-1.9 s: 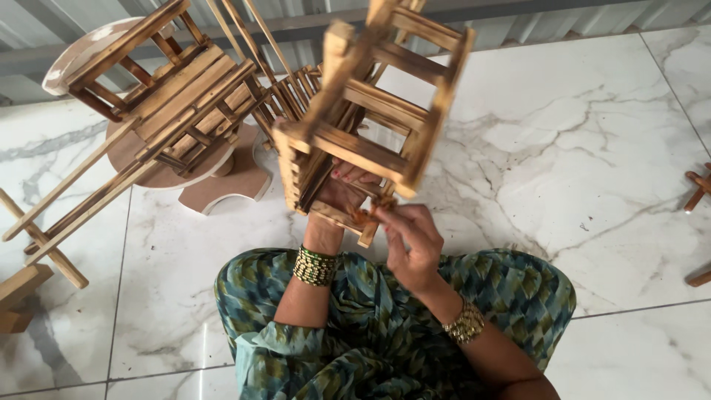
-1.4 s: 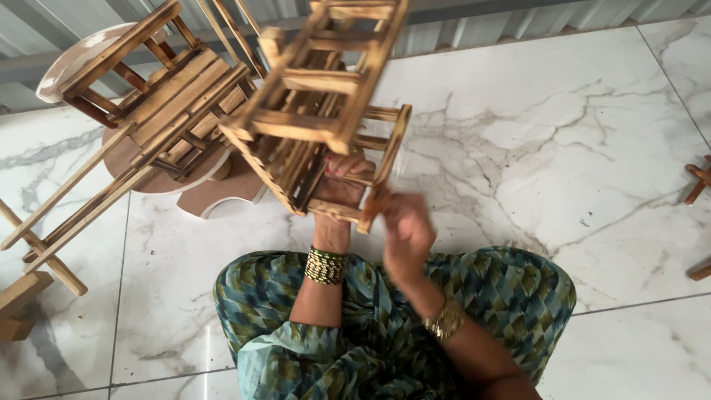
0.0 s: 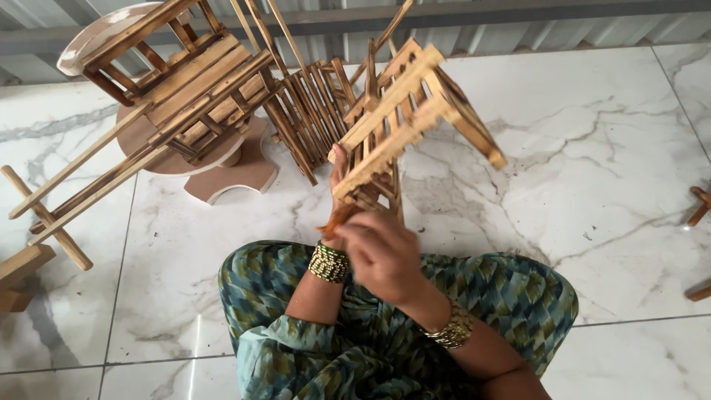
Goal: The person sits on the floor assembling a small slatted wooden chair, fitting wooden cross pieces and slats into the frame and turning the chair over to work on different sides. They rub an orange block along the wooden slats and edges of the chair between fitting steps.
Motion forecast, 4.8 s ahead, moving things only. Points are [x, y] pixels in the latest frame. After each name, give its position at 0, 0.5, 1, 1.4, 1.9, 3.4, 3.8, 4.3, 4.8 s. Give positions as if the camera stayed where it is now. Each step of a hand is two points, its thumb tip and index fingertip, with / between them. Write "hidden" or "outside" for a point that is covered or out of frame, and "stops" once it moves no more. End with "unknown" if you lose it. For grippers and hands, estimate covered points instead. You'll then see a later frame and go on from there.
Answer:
slatted wooden cart frame with long poles: [405, 122] [410, 143] [412, 144] [412, 139] [406, 129] [367, 115] [366, 111] [354, 114] [343, 110]
small orange rubbing pad: [337, 220] [488, 157] [466, 185] [476, 184] [405, 182] [454, 183] [453, 189] [480, 186] [479, 169]
left hand: [333, 144]/[370, 139] [349, 152]/[377, 150] [368, 158]/[375, 156] [366, 153]/[376, 156] [346, 170]/[360, 147] [291, 149]/[313, 124] [286, 135]/[315, 116] [268, 136]/[293, 130] [258, 139]/[279, 130]
right hand: [353, 236]/[341, 225] [489, 174]/[479, 153] [459, 208]/[447, 187] [484, 197]/[476, 181] [411, 184]/[404, 177] [476, 187]/[464, 176] [472, 195]/[465, 190] [492, 180]/[494, 168] [477, 164]/[480, 162]

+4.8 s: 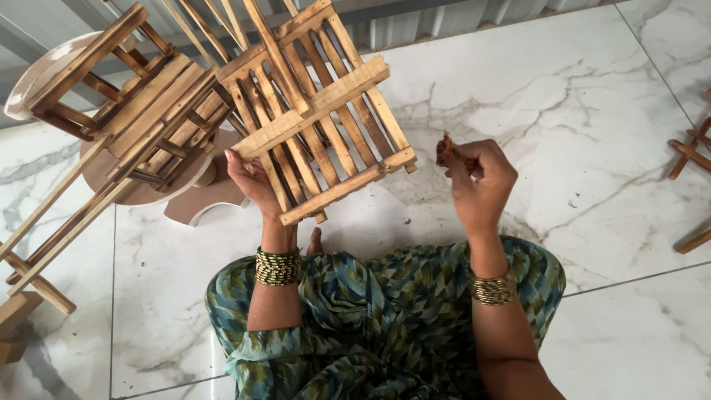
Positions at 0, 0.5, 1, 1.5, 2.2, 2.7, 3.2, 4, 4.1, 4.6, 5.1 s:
slatted wooden cart frame with long poles: [311, 113] [351, 127] [343, 135] [361, 152] [365, 162] [370, 170] [375, 178] [380, 182] [380, 183] [372, 183] [372, 178]
small orange rubbing pad: [452, 156] [453, 145] [453, 134] [430, 163] [371, 153] [395, 137] [340, 151] [451, 121] [444, 114] [483, 98] [449, 97]
left hand: [229, 155]/[250, 143] [279, 168]/[308, 148] [268, 175]/[294, 152] [292, 194]/[313, 163] [328, 204]/[333, 193] [352, 217]/[341, 204] [355, 222]/[352, 203] [318, 216]/[343, 197] [311, 211]/[341, 193] [293, 214]/[329, 192] [317, 212]/[339, 192]
right hand: [450, 150]/[451, 148] [347, 211]/[327, 211] [467, 136]/[467, 122] [442, 148]/[434, 150] [374, 163]/[366, 157] [406, 143]/[393, 149] [367, 157]/[355, 154] [461, 113]/[458, 99] [457, 122]/[459, 105] [496, 105]/[493, 105] [462, 105]/[472, 85]

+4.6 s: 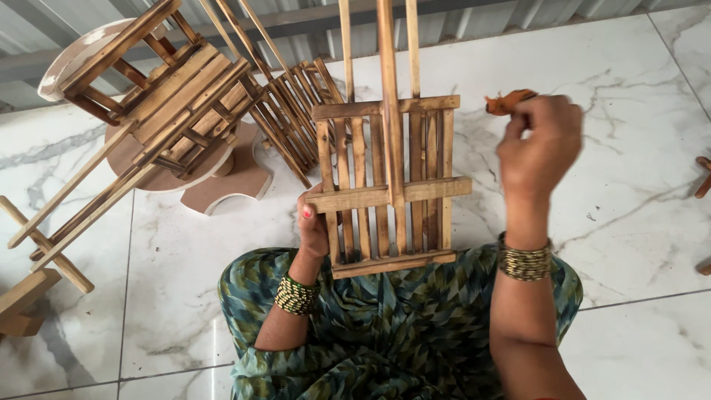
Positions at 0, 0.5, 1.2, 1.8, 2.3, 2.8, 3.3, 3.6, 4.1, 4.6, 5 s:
slatted wooden cart frame with long poles: [389, 183] [390, 178] [371, 160] [366, 145] [376, 148] [392, 154] [404, 163] [430, 139] [420, 146] [440, 159] [433, 160]
small orange rubbing pad: [509, 103] [477, 101] [436, 150] [463, 116] hidden hidden hidden hidden hidden hidden hidden
darker slatted wooden cart frame with long poles: [293, 118] [293, 118] [293, 118] [293, 118] [293, 118] [293, 118] [293, 118] [293, 118] [304, 115] [328, 116] [332, 129]
left hand: [309, 210]/[344, 189] [333, 209]/[355, 190] [322, 195]/[341, 179] [367, 210]/[353, 191] [413, 205]/[383, 192] [432, 189]/[413, 183] [446, 214]/[450, 184] [355, 164]/[325, 139] [293, 137]/[264, 127] [309, 144]/[309, 136] [308, 147]/[315, 140]
right hand: [522, 111]/[519, 111] [490, 109]/[502, 89] [441, 145]/[432, 143] [467, 124]/[465, 113] [415, 145]/[430, 121] [445, 144]/[444, 136] [446, 149]/[445, 143] [473, 136]/[472, 126] [458, 135]/[451, 130] [476, 143]/[470, 140] [457, 135]/[452, 129]

